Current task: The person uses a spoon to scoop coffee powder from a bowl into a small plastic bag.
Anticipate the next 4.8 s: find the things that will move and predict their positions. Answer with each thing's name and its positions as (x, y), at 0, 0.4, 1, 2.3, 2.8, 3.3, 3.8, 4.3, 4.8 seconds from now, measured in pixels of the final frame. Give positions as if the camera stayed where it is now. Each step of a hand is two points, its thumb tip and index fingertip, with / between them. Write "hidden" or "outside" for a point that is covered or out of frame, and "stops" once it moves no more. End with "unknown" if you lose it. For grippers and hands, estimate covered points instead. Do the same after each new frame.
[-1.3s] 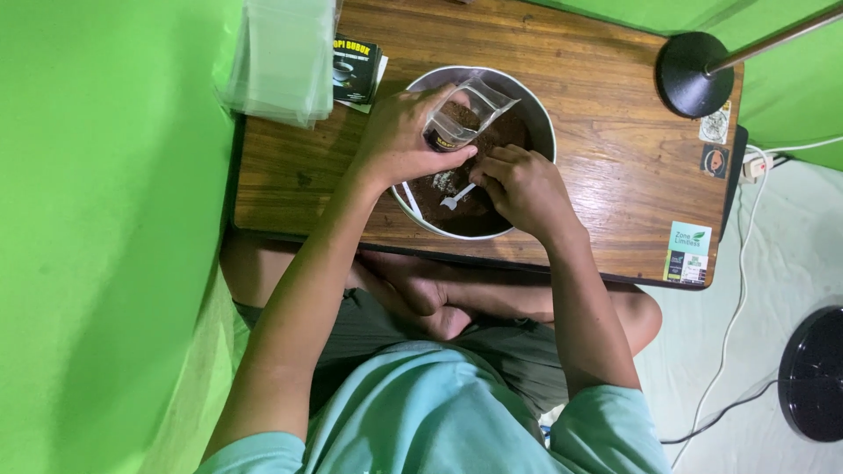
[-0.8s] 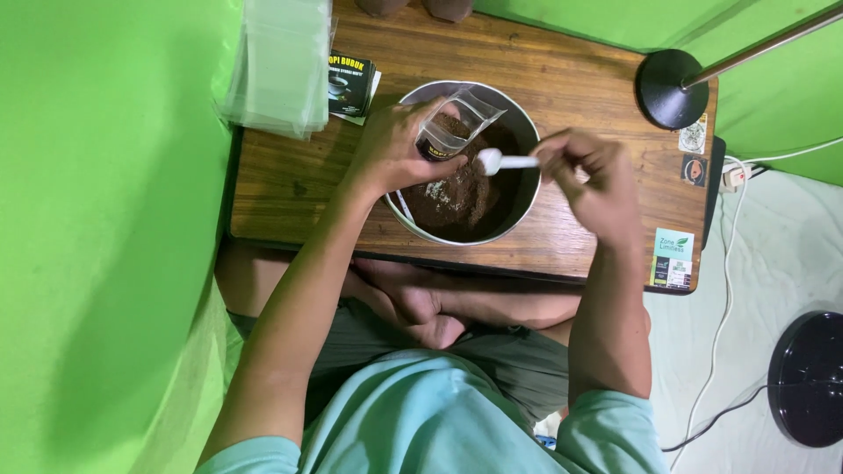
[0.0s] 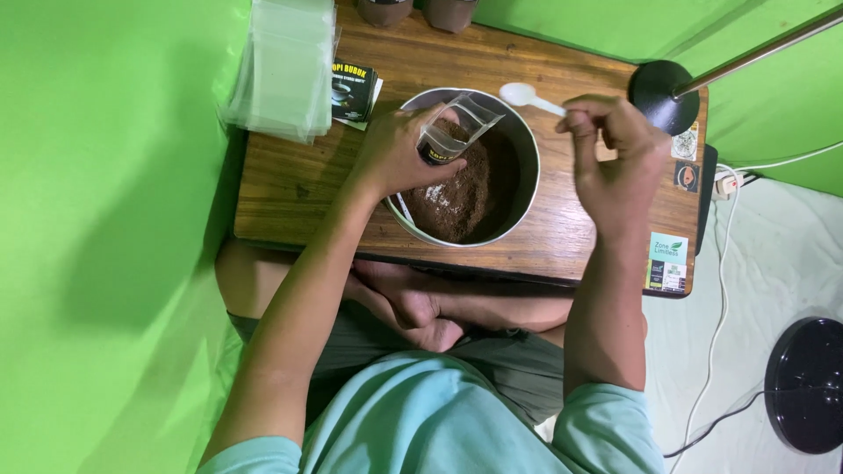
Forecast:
small white plastic spoon: (535, 101) (469, 194) (499, 174) (452, 202) (541, 130) (528, 125) (468, 198) (510, 154) (520, 113)
right hand: (574, 105)/(565, 112) (497, 186)/(493, 185) (530, 174)/(517, 169) (469, 197)/(467, 196) (565, 130)/(557, 125) (566, 118)/(550, 121) (484, 189)/(480, 191) (538, 152)/(527, 145) (555, 120)/(542, 111)

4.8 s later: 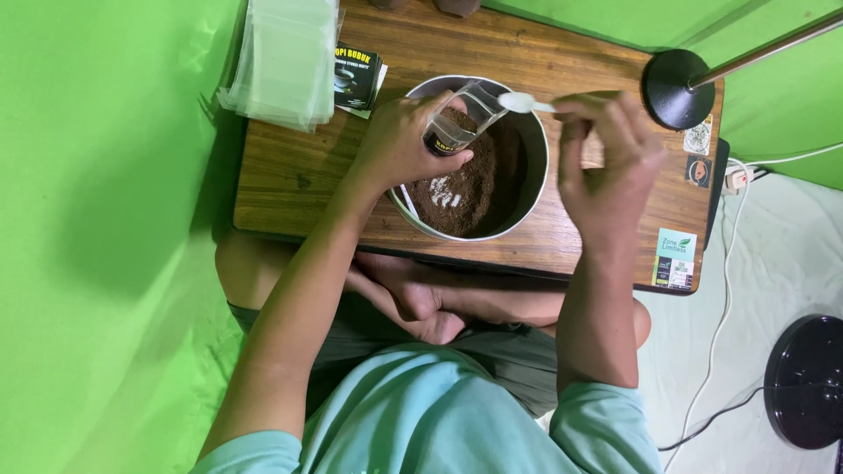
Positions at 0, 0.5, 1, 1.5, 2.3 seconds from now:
small white plastic spoon: (533, 105) (475, 174) (492, 182) (496, 109) (462, 204)
right hand: (570, 113)/(558, 104) (499, 173)/(493, 174) (514, 184)/(500, 175) (542, 110)/(518, 108) (485, 197)/(472, 194)

